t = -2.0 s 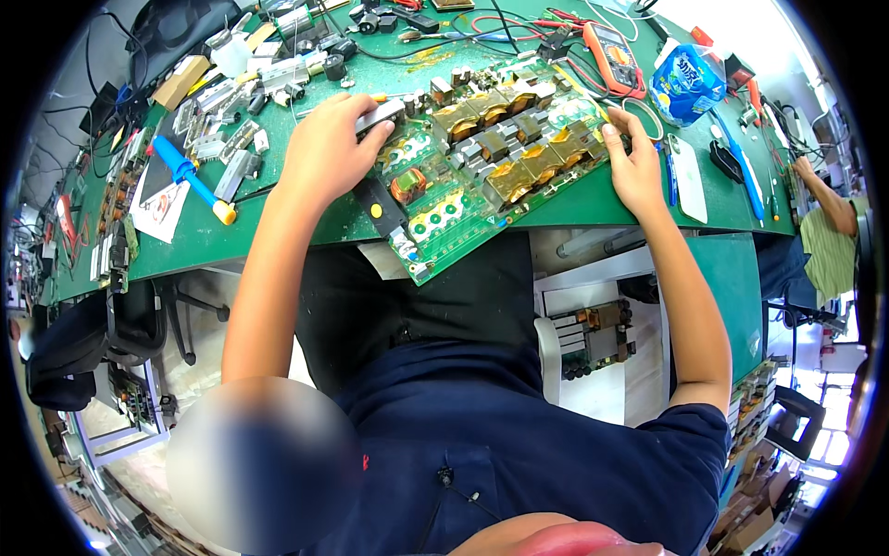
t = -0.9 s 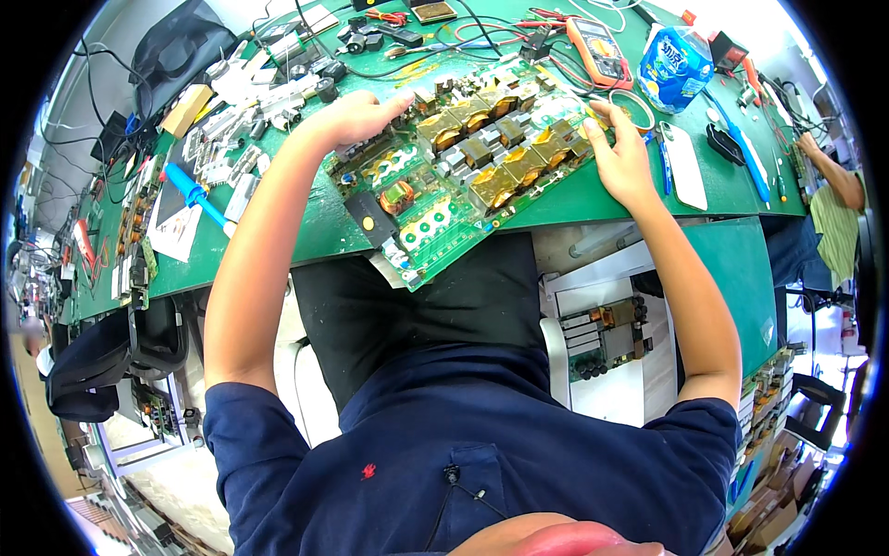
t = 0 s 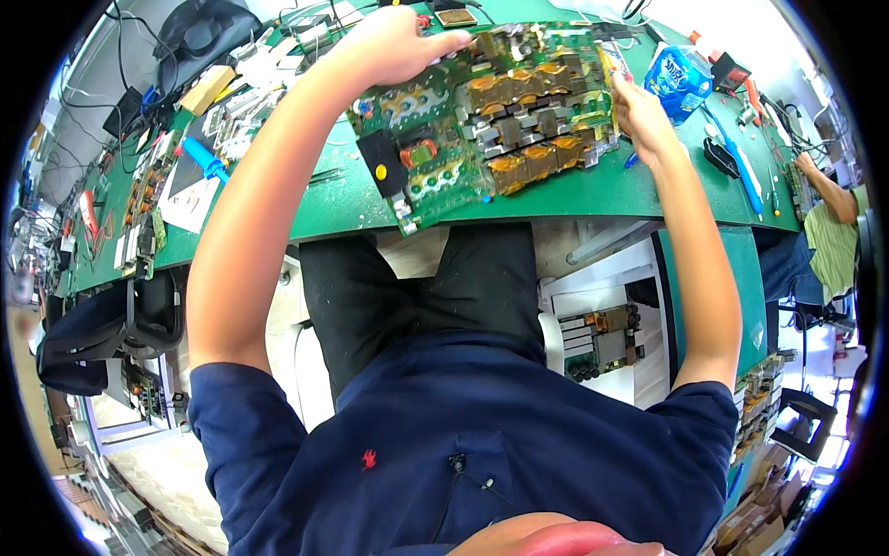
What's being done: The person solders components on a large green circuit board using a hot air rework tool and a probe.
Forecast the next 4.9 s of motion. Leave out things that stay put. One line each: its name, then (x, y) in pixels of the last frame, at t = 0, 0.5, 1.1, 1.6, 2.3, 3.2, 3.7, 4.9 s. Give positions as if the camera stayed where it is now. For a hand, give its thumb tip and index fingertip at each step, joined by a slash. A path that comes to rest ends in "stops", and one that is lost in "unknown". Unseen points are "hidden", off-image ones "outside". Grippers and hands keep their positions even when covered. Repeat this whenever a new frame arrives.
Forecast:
large green circuit board: (489, 122) (492, 91) (509, 129) (509, 163) (483, 138) (476, 121) (477, 126) (456, 144)
left hand: (468, 45)/(412, 58) (454, 41)/(404, 12) (446, 153)/(411, 119) (462, 218)/(433, 188) (449, 200)/(422, 189) (451, 186)/(428, 173) (450, 176)/(426, 167) (363, 218)/(330, 202)
right hand: (613, 72)/(605, 87) (652, 68)/(643, 67) (653, 134)/(638, 115) (643, 177)/(616, 160) (618, 120)/(592, 105) (613, 150)/(595, 131) (603, 148)/(580, 130) (569, 163)/(545, 174)

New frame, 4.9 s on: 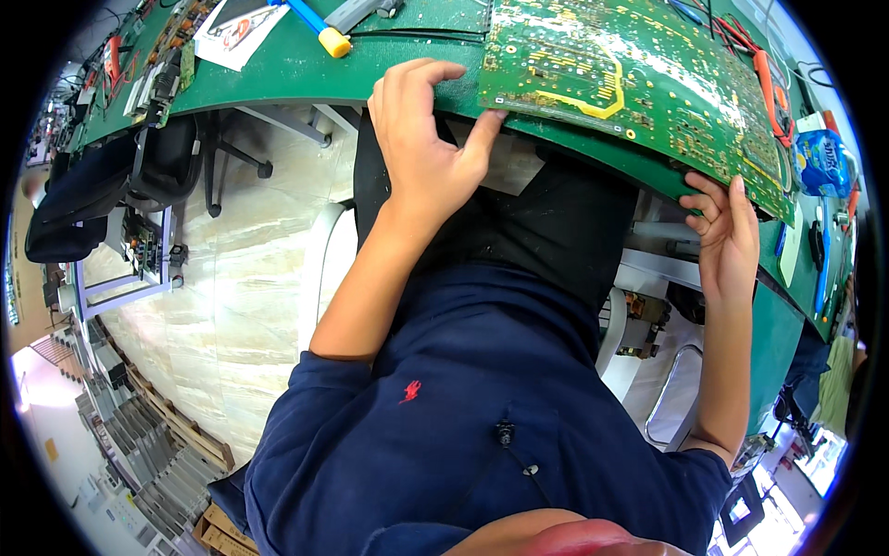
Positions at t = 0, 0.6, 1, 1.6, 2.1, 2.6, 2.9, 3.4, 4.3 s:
large green circuit board: (646, 83) (625, 88) (620, 90) (630, 102) (637, 117) (694, 143) (637, 117) stops
left hand: (493, 110)/(460, 72) (499, 126)/(478, 82) (503, 123)/(480, 84) (515, 117)/(487, 77) (520, 112)/(491, 71) (492, 191)/(486, 159) (473, 230)/(478, 218) (474, 241)/(487, 237) (477, 246)/(483, 244)
right hand: (738, 179)/(705, 168) (745, 197)/(709, 184) (748, 197)/(709, 185) (753, 193)/(707, 184) (751, 189)/(703, 179) (746, 197)/(708, 174) (747, 204)/(711, 178) (745, 203)/(712, 177) (738, 190)/(699, 185)

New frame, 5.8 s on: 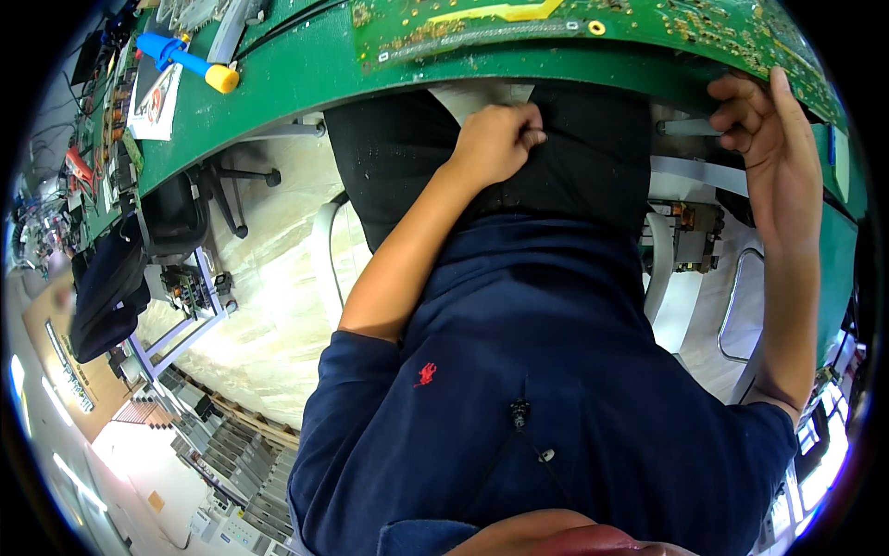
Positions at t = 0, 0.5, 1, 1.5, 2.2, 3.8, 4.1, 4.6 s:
left hand: (540, 136)/(532, 130) (513, 92)/(508, 91) (496, 82)/(485, 74) (379, 138)/(353, 161) (401, 146)/(374, 168) (494, 105)/(494, 81) (575, 204)/(580, 183) (536, 266)/(540, 257)

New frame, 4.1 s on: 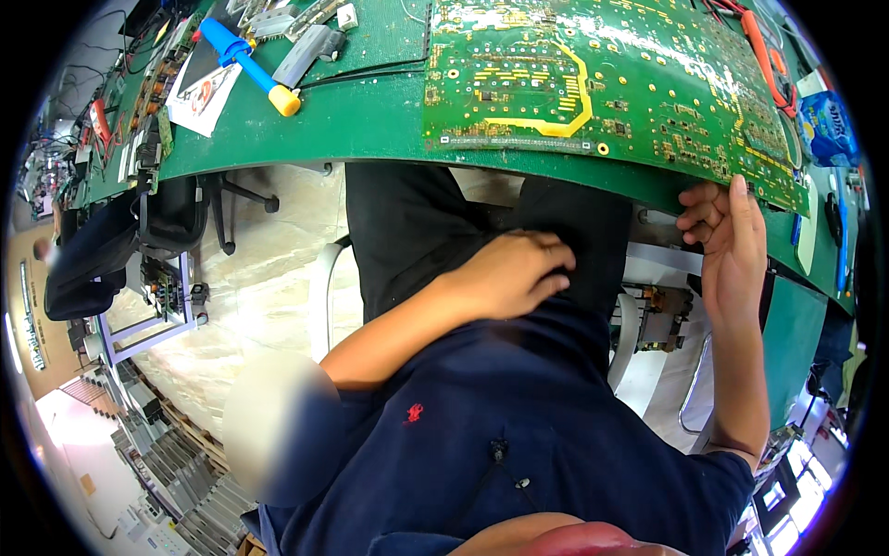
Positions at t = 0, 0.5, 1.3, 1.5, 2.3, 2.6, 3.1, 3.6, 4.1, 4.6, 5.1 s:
left hand: (558, 280)/(565, 263) (517, 330)/(522, 322) (573, 286)/(568, 275) (576, 287)/(574, 274) (404, 19)/(416, 11) (394, 15)/(399, 9) outside outside outside outside outside
right hand: (743, 179)/(704, 188) (737, 173)/(698, 178) (737, 175)/(702, 185) (733, 172)/(700, 183) (724, 165)/(690, 176) (725, 167)/(691, 177) (730, 168)/(697, 181) (735, 177)/(702, 186) (739, 176)/(705, 185) (736, 177)/(702, 187) (723, 167)/(690, 173)

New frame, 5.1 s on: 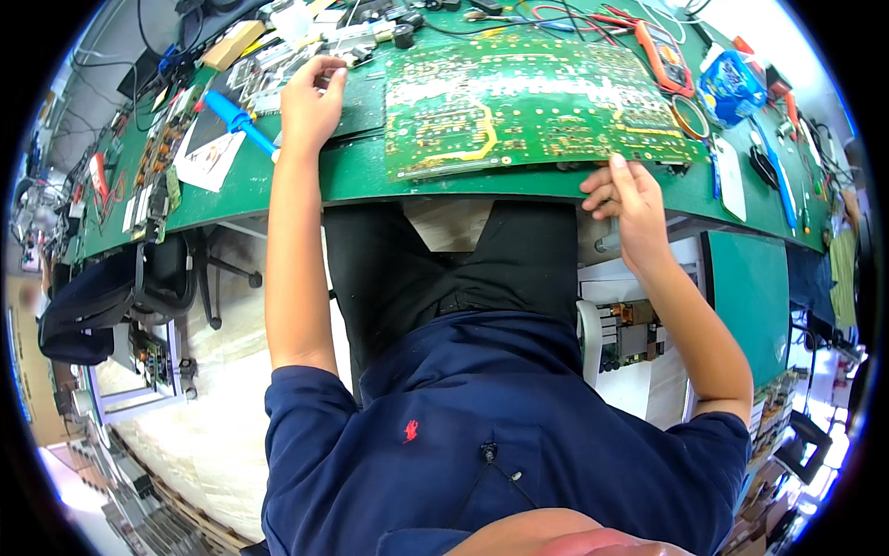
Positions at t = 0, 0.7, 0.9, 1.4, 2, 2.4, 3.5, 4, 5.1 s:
left hand: (343, 71)/(342, 65) (347, 69)/(347, 64) (347, 67)/(347, 62) (353, 74)/(349, 65) (357, 78)/(354, 66) (361, 89)/(359, 80) (361, 96)/(359, 93) (359, 97)/(357, 93) (431, 159)/(416, 93)

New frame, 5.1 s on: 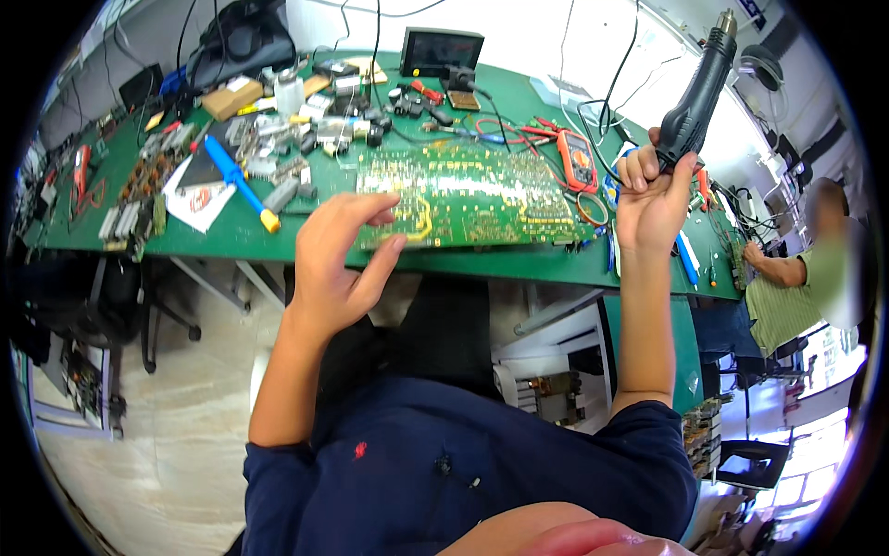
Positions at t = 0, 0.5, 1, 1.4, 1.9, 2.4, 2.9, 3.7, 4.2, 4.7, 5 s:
black hot air gun: (699, 97) (559, 200) (394, 255) (333, 229) (307, 244) (294, 196) (285, 157) (316, 169) (398, 199) (390, 211) (397, 214)
thin metal probe: hidden hidden hidden hidden hidden hidden hidden hidden (614, 187) (556, 204) (497, 223)
left hand: (395, 236)/(395, 195) (481, 294)/(532, 291) (381, 259)/(393, 216) (337, 244)/(328, 203) (333, 259)/(287, 213) (260, 187)/(266, 144) (284, 165)/(290, 135) (278, 149)/(304, 138) (298, 160)/(322, 144) (294, 167)/(302, 141) (297, 174)/(301, 142)
right hand: (694, 153)/(648, 131) (585, 262)/(560, 237) (468, 333)/(483, 272) (592, 113)/(615, 94) (646, 94)/(617, 97) (617, 135)/(593, 124) (629, 159)/(617, 153) (581, 199)/(580, 191) (636, 179)/(633, 179) unknown

